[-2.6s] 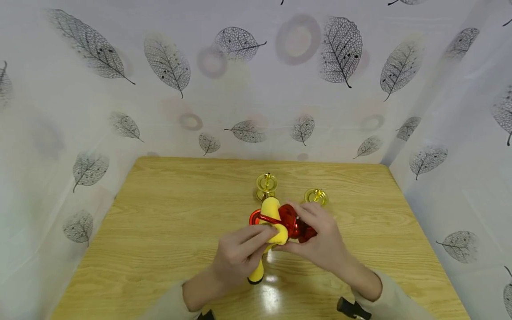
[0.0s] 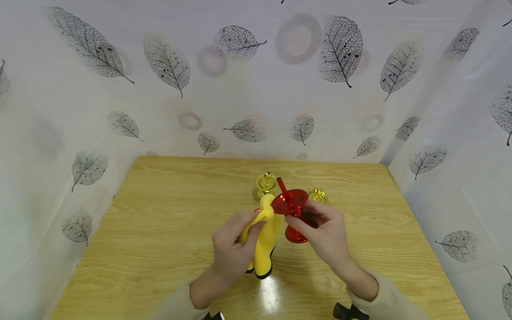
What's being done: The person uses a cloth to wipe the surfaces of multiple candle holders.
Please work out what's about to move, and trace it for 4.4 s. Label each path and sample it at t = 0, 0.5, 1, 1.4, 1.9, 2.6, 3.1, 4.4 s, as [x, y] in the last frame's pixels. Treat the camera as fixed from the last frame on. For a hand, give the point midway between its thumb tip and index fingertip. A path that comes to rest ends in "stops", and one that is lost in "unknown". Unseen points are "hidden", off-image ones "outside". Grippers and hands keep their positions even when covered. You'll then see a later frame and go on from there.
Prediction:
yellow cloth with black trim: [263, 236] [262, 228] [265, 232] [264, 231] [265, 236] [257, 238] [225, 228] [273, 235]
tall red candle holder: [293, 212] [284, 214] [285, 212] [285, 214] [284, 213] [293, 210] [295, 221] [286, 248]
left hand: [263, 219] [269, 219] [272, 221] [269, 219] [270, 221] [255, 221] [224, 211] [269, 252]
right hand: [289, 212] [286, 212] [282, 213] [284, 214] [283, 212] [293, 213] [294, 226] [286, 250]

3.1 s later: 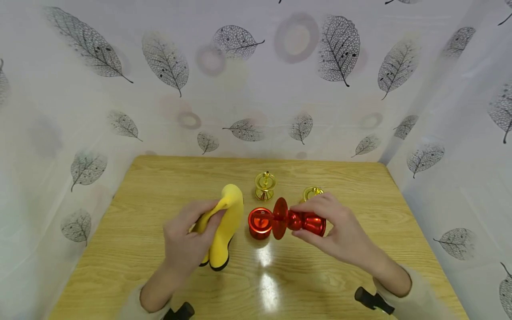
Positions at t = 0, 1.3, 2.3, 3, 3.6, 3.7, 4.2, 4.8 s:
yellow cloth with black trim: [223, 226] [271, 233] [261, 233] [261, 233] [244, 251] [240, 260] [253, 249] [246, 256]
tall red candle holder: [294, 220] [285, 247] [270, 256] [276, 246] [268, 258] [267, 261] [272, 257] [272, 256]
left hand: [223, 210] [268, 250] [262, 247] [261, 260] [258, 250] [257, 249] [260, 257] [260, 252]
right hand: [292, 224] [284, 248] [272, 250] [272, 250] [268, 257] stops

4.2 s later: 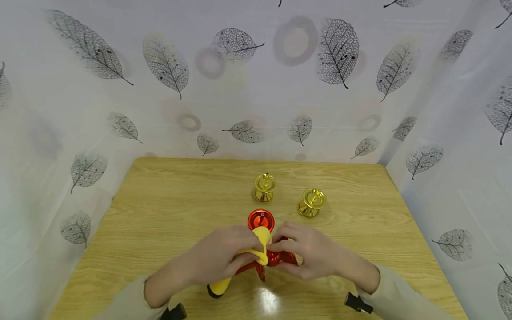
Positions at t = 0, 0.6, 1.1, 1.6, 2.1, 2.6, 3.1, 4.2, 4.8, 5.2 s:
yellow cloth with black trim: [253, 251] [246, 258] [245, 259] [244, 259] [241, 251] [254, 242] [265, 243] [269, 243] [271, 244] [269, 240]
tall red candle holder: [272, 259] [272, 258] [273, 261] [274, 260] [276, 254] [288, 218] [284, 214] [286, 217] stops
left hand: [260, 258] [260, 253] [260, 255] [259, 254] [257, 233] [252, 219] [265, 219] [273, 216] stops
right hand: [271, 260] [271, 259] [272, 263] [273, 263] [279, 255] [289, 220] [285, 218] [287, 221] [288, 220] [290, 218]

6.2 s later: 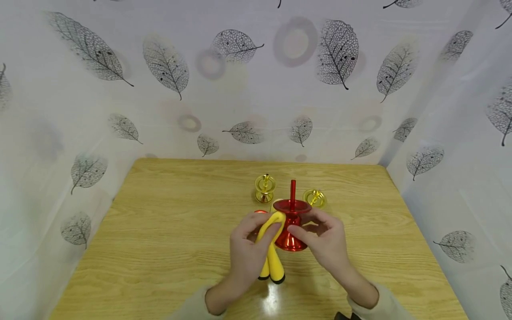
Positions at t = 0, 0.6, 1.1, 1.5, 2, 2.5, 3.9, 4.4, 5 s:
yellow cloth with black trim: [271, 245] [273, 244] [270, 247] [275, 240] [274, 248] [268, 238] [204, 219] [196, 213] [186, 210]
tall red candle holder: [292, 221] [294, 221] [290, 225] [297, 222] [295, 227] [308, 222] [350, 205] [345, 199] [343, 201]
left hand: [280, 221] [282, 222] [277, 220] [284, 226] [282, 223] [266, 219] [195, 199] [188, 192] [176, 188]
right hand: [291, 221] [293, 223] [292, 225] [295, 224] [294, 227] [307, 223] [353, 200] [350, 196] [349, 197]

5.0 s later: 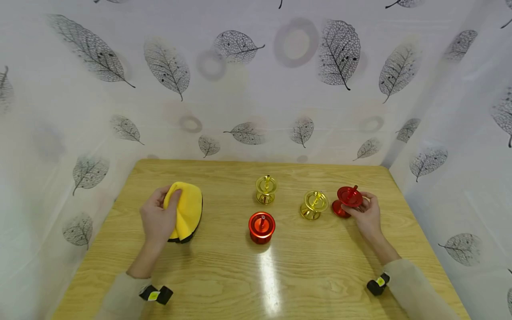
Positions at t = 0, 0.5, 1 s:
yellow cloth with black trim: [186, 212] [167, 206] [185, 208]
left hand: [177, 189] [160, 184] [182, 185]
right hand: [351, 199] [356, 203] [362, 208]

